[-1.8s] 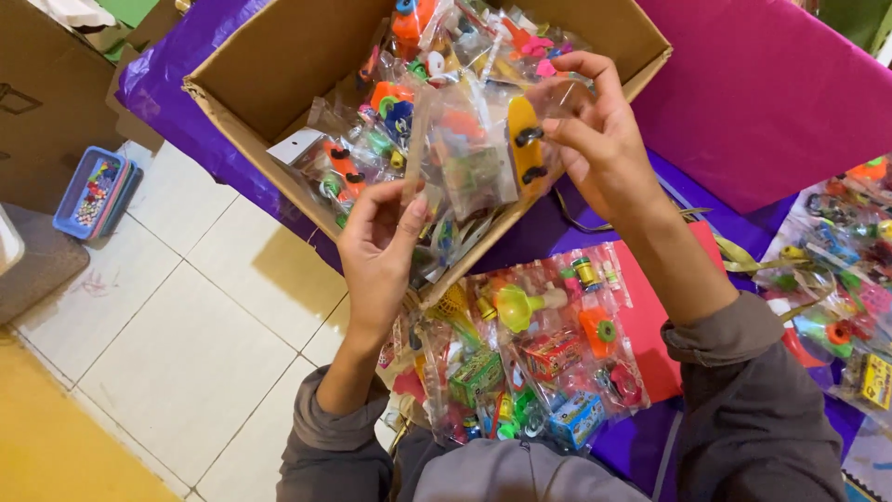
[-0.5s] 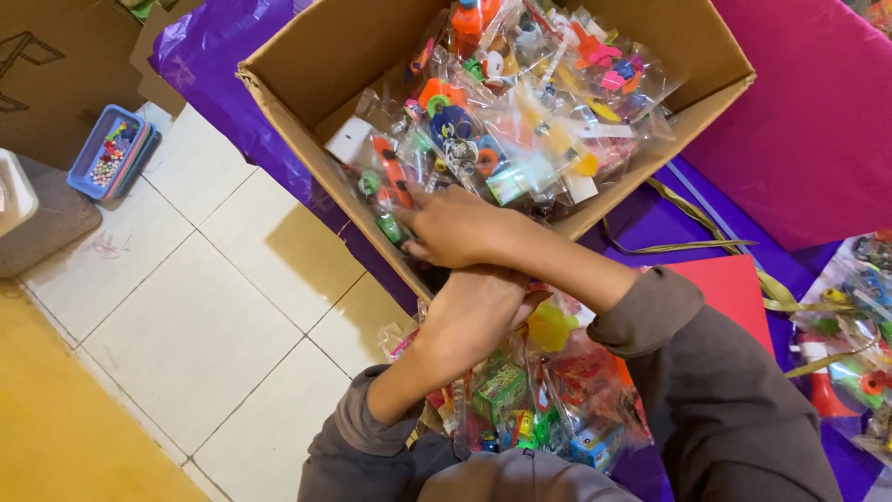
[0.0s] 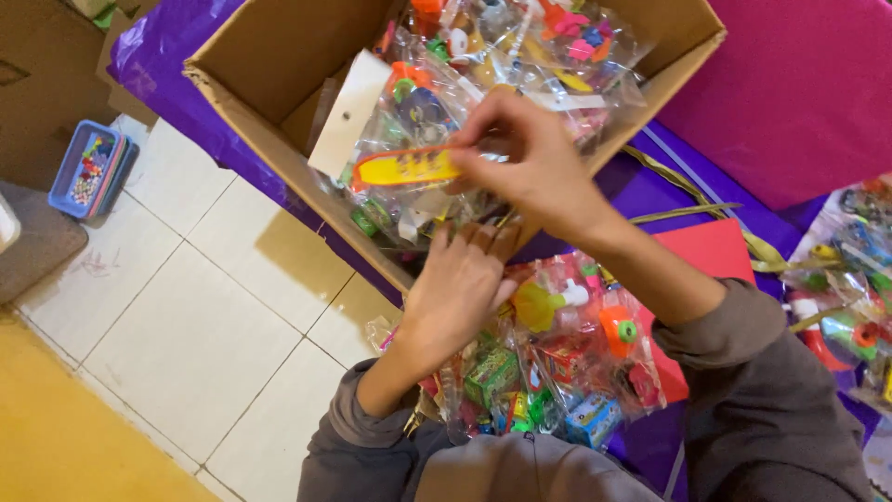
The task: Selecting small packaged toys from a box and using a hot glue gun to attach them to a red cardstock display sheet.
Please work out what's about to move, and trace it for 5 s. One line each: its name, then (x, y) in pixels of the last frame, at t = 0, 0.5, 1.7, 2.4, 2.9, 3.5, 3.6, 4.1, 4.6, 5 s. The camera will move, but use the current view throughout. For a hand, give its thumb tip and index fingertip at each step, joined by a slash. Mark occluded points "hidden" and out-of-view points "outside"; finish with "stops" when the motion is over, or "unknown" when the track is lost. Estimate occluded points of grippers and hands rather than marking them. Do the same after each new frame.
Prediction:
bagged yellow-orange skateboard with white header card: (408, 166) (670, 272) (725, 372) (828, 429) (775, 384) (775, 384) (766, 381) (790, 382) stops
blue hot glue gun: hidden (728, 411) (728, 411) (728, 411) (728, 411) (728, 411) (728, 411) (727, 406) (741, 410) (738, 376)
left hand: (522, 276)/(507, 230) (624, 313)/(606, 229) (669, 327)/(665, 309) (686, 348)/(687, 319) (659, 328)/(653, 311) (649, 342)/(647, 318) (648, 342)/(647, 318) (638, 340)/(639, 315) stops
right hand: (455, 161)/(465, 140) (690, 274)/(694, 248) unknown

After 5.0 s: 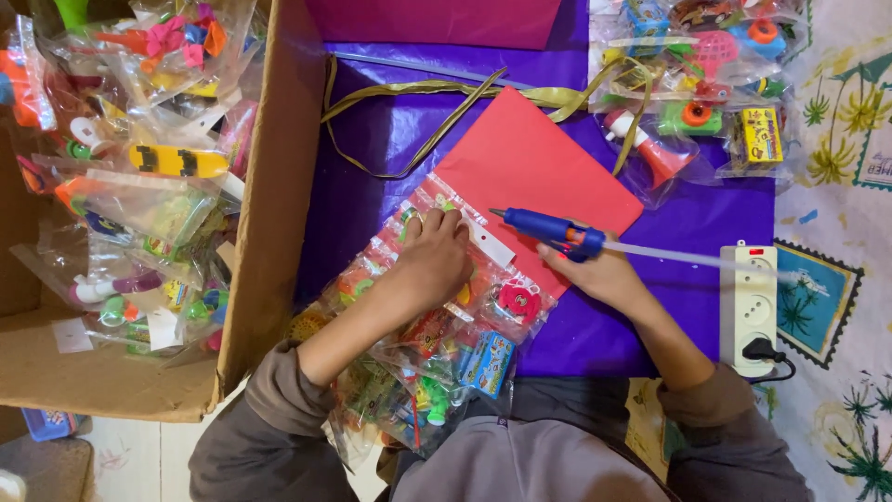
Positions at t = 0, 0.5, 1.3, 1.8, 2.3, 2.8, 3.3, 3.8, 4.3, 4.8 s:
bagged yellow-orange skateboard with white header card: (463, 272) (463, 272) (463, 272) (463, 272) (463, 272) (463, 272) (463, 272) (463, 272) (451, 289) (472, 284)
blue hot glue gun: (555, 233) (525, 228) (521, 230) (519, 232) (521, 236) (522, 239) (523, 241) (525, 245) (526, 254) (556, 226)
left hand: (463, 259)/(461, 234) (467, 255)/(462, 233) (471, 272)/(459, 252) (470, 271)/(459, 249) (468, 272)/(457, 250) (468, 273)/(457, 252) (467, 274)/(456, 252) (467, 273)/(454, 248) (459, 272)/(457, 246) (478, 257)/(481, 221)
right hand: (537, 250)/(543, 247) (518, 249)/(528, 239) (515, 250)/(526, 235) (513, 252)/(528, 240) (516, 257)/(532, 245) (518, 259)/(536, 248) (522, 261)/(539, 253) (524, 264)/(543, 257) (542, 275)/(544, 256) (531, 251)/(541, 245)

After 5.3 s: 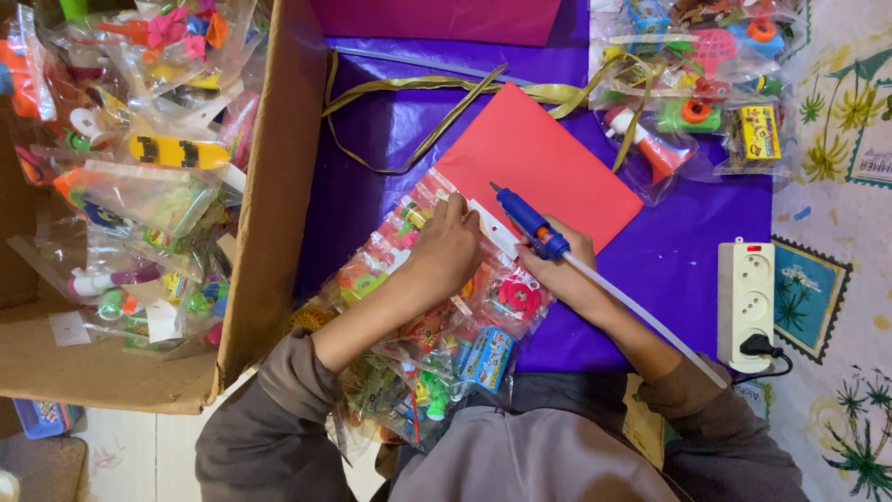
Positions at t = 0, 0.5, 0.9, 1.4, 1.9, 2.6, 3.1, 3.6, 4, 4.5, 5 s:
bagged yellow-orange skateboard with white header card: (467, 265) (467, 267) (466, 270) (467, 267) (470, 260) (474, 263) (470, 265) (458, 237) (455, 224) stops
blue hot glue gun: (532, 224) (527, 229) (524, 231) (526, 229) (530, 225) (532, 224) (525, 206) (568, 247) (536, 248) (533, 241) (530, 243)
left hand: (475, 247)/(472, 217) (471, 248)/(466, 225) (469, 252)/(466, 232) (473, 253)/(467, 232) (475, 245)/(472, 220) (493, 255)/(471, 223) (498, 264)/(470, 235) (486, 236)/(466, 243) (473, 212)/(460, 214) (477, 200)/(466, 206) (477, 203)/(464, 208)
right hand: (518, 250)/(522, 239) (519, 255)/(523, 247) (515, 256)/(522, 246) (517, 254)/(524, 246) (517, 251)/(528, 244) (514, 244)/(519, 235) (491, 233)/(501, 224) (548, 257)/(551, 251) (526, 268)/(540, 261) stops

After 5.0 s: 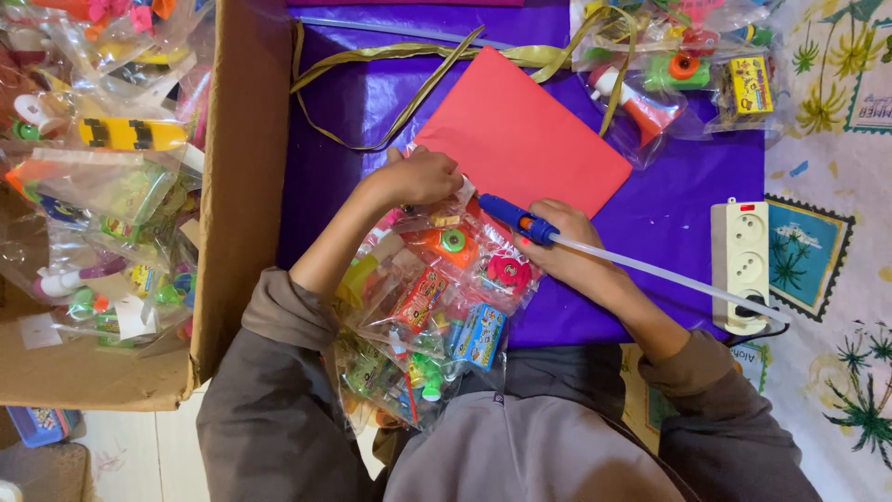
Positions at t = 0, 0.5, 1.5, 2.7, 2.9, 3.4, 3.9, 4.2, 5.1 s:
bagged yellow-orange skateboard with white header card: (439, 199) (441, 202) (444, 217) (463, 244) (465, 245) (464, 246) (463, 247) (462, 241) (461, 222)
blue hot glue gun: (520, 220) (522, 219) (521, 223) (560, 221) (558, 222) (560, 225) (566, 231) (584, 234) (535, 231)
left hand: (463, 181)/(451, 188) (463, 183)/(450, 190) (465, 190)/(452, 198) (493, 238)/(464, 204) (489, 238)/(466, 205) (490, 251)/(465, 215) (484, 252)/(467, 218) (489, 240)/(469, 206) (482, 211)/(472, 211)
right hand: (515, 243)/(533, 232) (514, 244)/(536, 238) (525, 248)/(539, 239) (551, 237)/(559, 240) (545, 241)/(557, 240) (547, 240)/(554, 244) (552, 244)/(560, 249) (563, 245)/(565, 248) (526, 250)/(544, 244)

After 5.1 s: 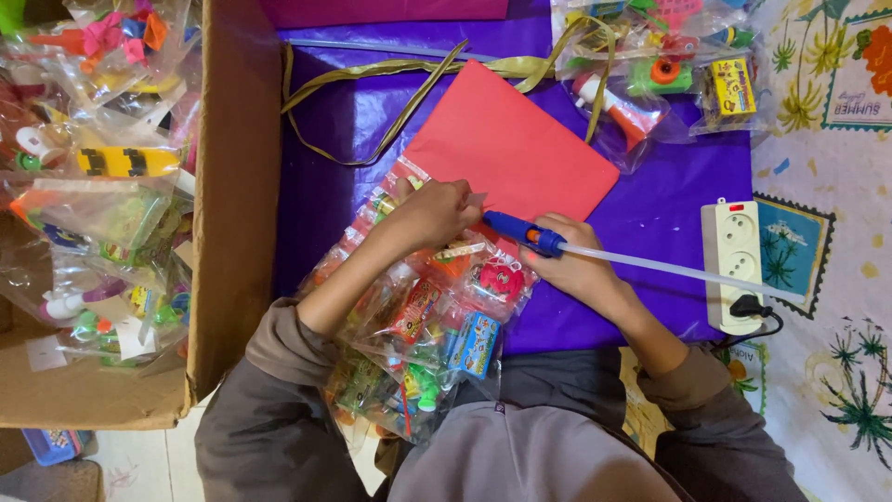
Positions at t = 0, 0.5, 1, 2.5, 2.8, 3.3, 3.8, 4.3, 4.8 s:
bagged yellow-orange skateboard with white header card: (453, 227) (451, 232) (451, 236) (460, 245) (457, 245) stops
blue hot glue gun: (525, 234) (522, 234) (522, 235) (559, 231) (557, 228) (551, 218) (550, 221) (543, 218) (554, 234)
left hand: (472, 216)/(464, 215) (467, 220)/(462, 218) (467, 221)/(462, 216) (483, 244)/(468, 215) (477, 247)/(464, 218) (476, 247)/(465, 221) (479, 258)/(460, 226) (472, 251)/(469, 238) (469, 234)/(473, 225)
right hand: (517, 253)/(535, 247) (516, 254)/(535, 244) (517, 254)/(540, 250) (549, 251)/(562, 249) (544, 247)/(554, 243) (534, 236)/(539, 230) (528, 238)/(533, 251) (515, 231)/(527, 248) (529, 244)/(544, 258)

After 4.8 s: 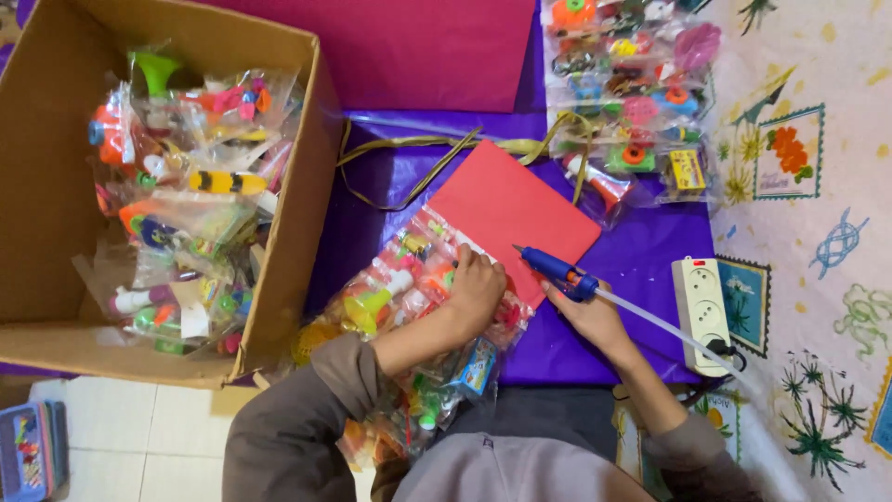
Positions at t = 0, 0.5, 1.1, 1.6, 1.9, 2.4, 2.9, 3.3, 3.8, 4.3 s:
bagged yellow-orange skateboard with white header card: (471, 286) (475, 282) (478, 278) (479, 276) (481, 277) (484, 273) (486, 272) (485, 275) stops
blue hot glue gun: (559, 273) (572, 276) (582, 280) (587, 288) (578, 292) (556, 285) (552, 283) (552, 285) (543, 301) (558, 282)
left hand: (487, 278)/(490, 271) (493, 281)/(496, 274) (497, 265)/(498, 265) (498, 271)/(494, 265) (500, 269)/(491, 263) (505, 266)/(494, 259) (506, 265)/(498, 260) (504, 265)/(499, 263) (501, 265)/(497, 267) (504, 274)/(499, 267)
right hand: (538, 280)/(551, 294) (555, 287)/(563, 293) (565, 294)/(570, 291) (570, 299)/(569, 287) (564, 302)/(566, 297) (548, 302)/(560, 298) (546, 298)/(559, 296) (547, 299)/(562, 299) (556, 303)/(559, 291) (560, 306)/(559, 289)

